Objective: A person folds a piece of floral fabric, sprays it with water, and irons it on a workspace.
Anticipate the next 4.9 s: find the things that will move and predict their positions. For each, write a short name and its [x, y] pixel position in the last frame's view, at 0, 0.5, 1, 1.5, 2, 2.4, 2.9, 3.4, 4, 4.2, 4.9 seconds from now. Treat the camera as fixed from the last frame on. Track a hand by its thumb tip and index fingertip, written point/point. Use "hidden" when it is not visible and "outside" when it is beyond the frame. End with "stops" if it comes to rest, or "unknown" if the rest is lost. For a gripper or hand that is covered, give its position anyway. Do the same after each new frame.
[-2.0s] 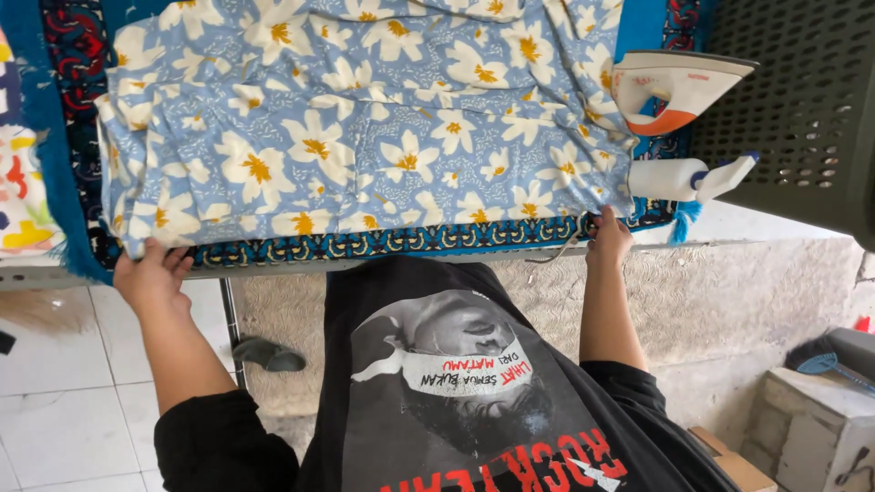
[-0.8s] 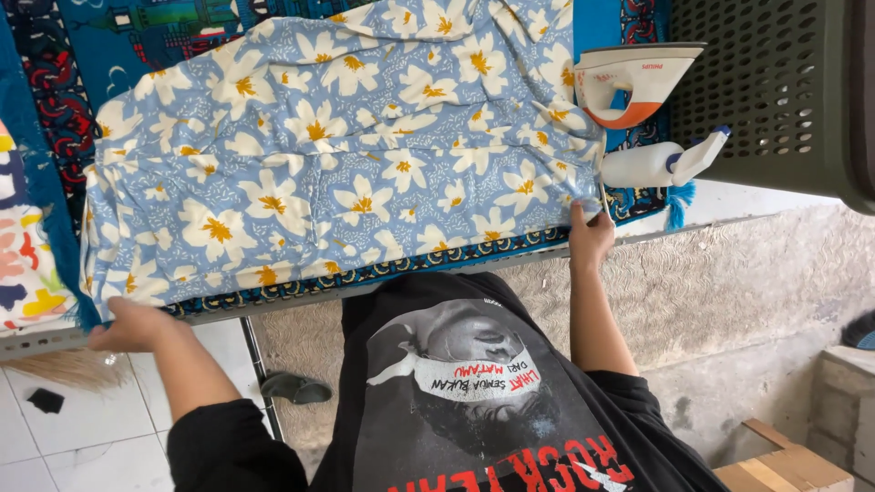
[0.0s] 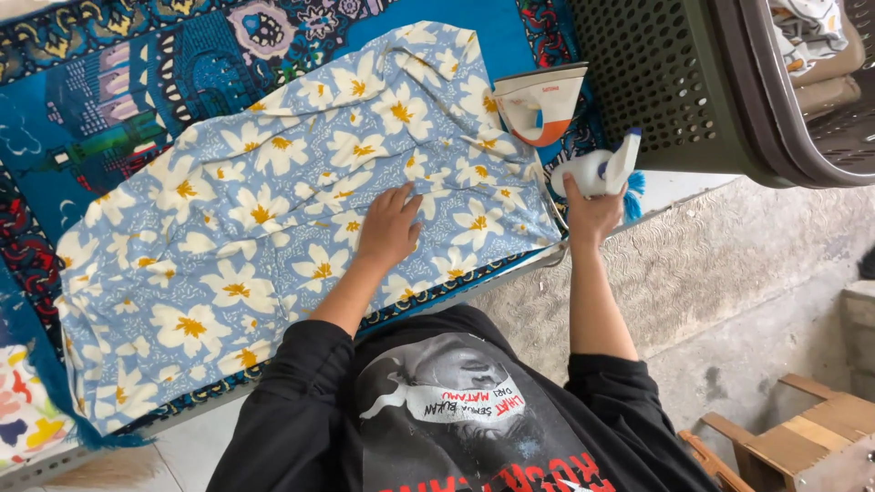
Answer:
blue floral fabric: [308, 219] [308, 219] [308, 219] [308, 219] [308, 219] [308, 219] [316, 215] [321, 212] stops
white and orange iron: [539, 102] [539, 102] [545, 101] [631, 197] [638, 203] stops
white spray bottle: [592, 174] [671, 194] [702, 190] stops
left hand: [418, 224]/[419, 198] [420, 212]/[416, 189] [425, 212]/[418, 186] [425, 211]/[418, 186] [424, 212]/[417, 185] [429, 206]/[422, 187] [496, 163]/[498, 158] [490, 129]/[498, 130] [516, 163]/[525, 152] [513, 150]/[518, 141] [506, 129]/[508, 123]
right hand: [569, 177]/[614, 175] [655, 192]/[701, 203] [537, 120]/[562, 122] [626, 221]/[644, 227] [642, 226]/[661, 229] [623, 238]/[689, 220] [551, 234]/[558, 230] [554, 241]/[564, 219] [545, 237]/[561, 238] [547, 231]/[558, 204] [550, 230]/[565, 232]

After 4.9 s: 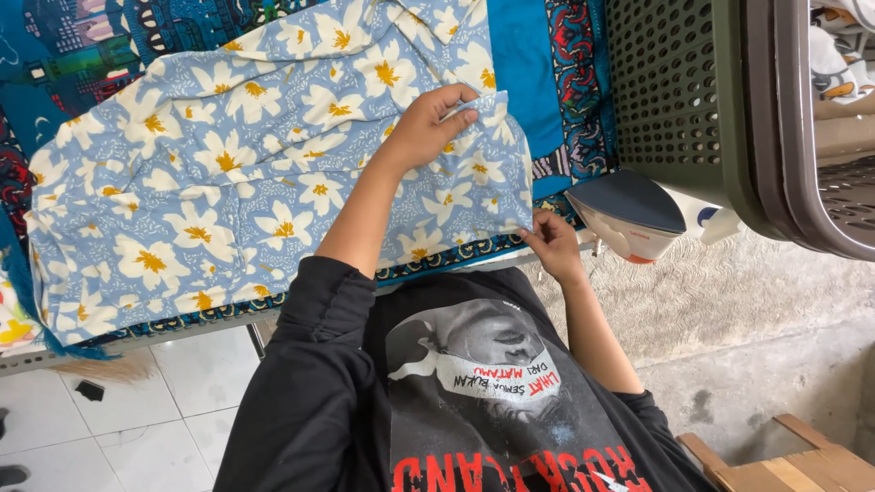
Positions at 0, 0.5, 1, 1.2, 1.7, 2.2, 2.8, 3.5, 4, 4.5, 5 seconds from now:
blue floral fabric: [280, 164] [283, 168] [278, 168] [278, 168] [278, 168] [273, 180] [270, 186] [258, 180] [247, 183] [260, 182] [264, 177]
white and orange iron: [626, 215] [626, 215] [626, 215] [626, 215] [626, 215] [626, 215] [596, 220] [279, 275] [232, 262] [235, 280] [391, 240]
left hand: [474, 113]/[481, 105] [480, 105]/[483, 102] [385, 252]/[378, 225] [350, 286]/[332, 260] [180, 312]/[171, 300] [105, 331]/[89, 326] [92, 337]/[85, 343] [81, 327]/[82, 335] [60, 333]/[68, 337] [75, 331]/[83, 335] [76, 329]/[82, 335]
right hand: [520, 230]/[536, 236] [542, 222]/[548, 217] [472, 234]/[480, 197] [480, 229]/[495, 186] [483, 228]/[492, 189] [599, 271]/[653, 279] [600, 238]/[612, 248] [268, 276]/[295, 273] [217, 257]/[241, 259] [221, 280]/[247, 284] [392, 253]/[408, 245]

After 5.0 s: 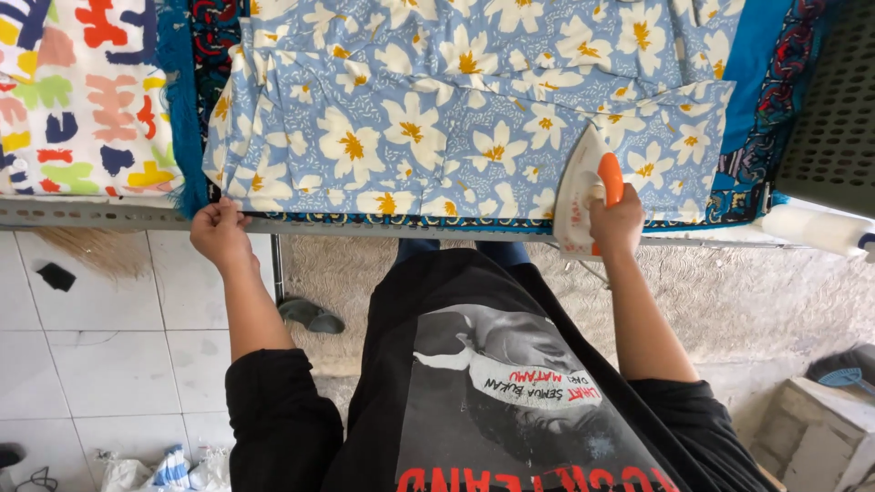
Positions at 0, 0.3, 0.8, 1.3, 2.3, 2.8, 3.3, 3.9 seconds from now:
white and orange iron: [588, 189] [533, 205] [684, 214] [606, 232] [530, 206] [694, 218] [488, 213] [318, 205]
right hand: [595, 201]/[608, 198] [541, 221]/[554, 203] [694, 236]/[716, 219] [614, 249]/[621, 239] [549, 222]/[536, 216] [705, 226]/[713, 198] [509, 228]/[504, 206] [347, 220]/[341, 197]

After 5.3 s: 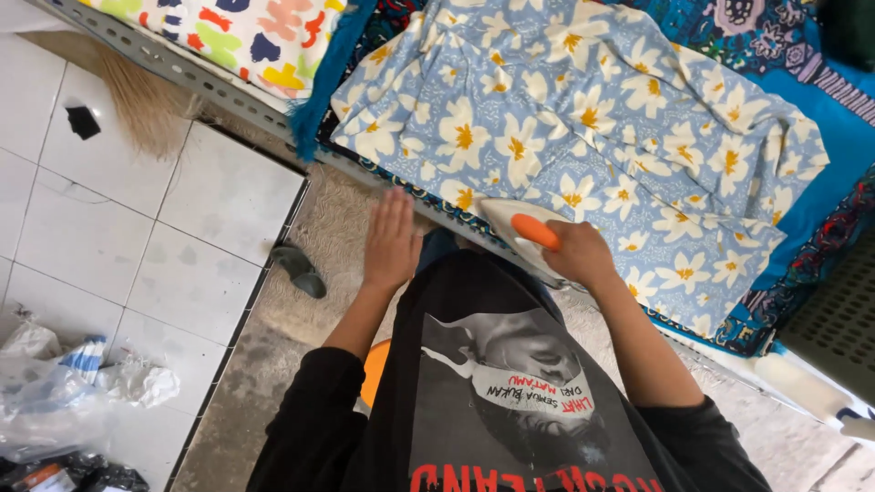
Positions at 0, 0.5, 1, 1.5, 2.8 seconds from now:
white and orange iron: [530, 235] [678, 310] [748, 360] [842, 350] [822, 362]
left hand: [417, 228]/[412, 197] [486, 250]/[494, 216] [505, 263]/[497, 221] [589, 282]/[609, 246] [520, 170]/[523, 163]
right hand: [545, 254]/[548, 236] [680, 322]/[694, 311] [755, 368]/[757, 370] [827, 351]/[857, 364] [744, 239]/[756, 220]

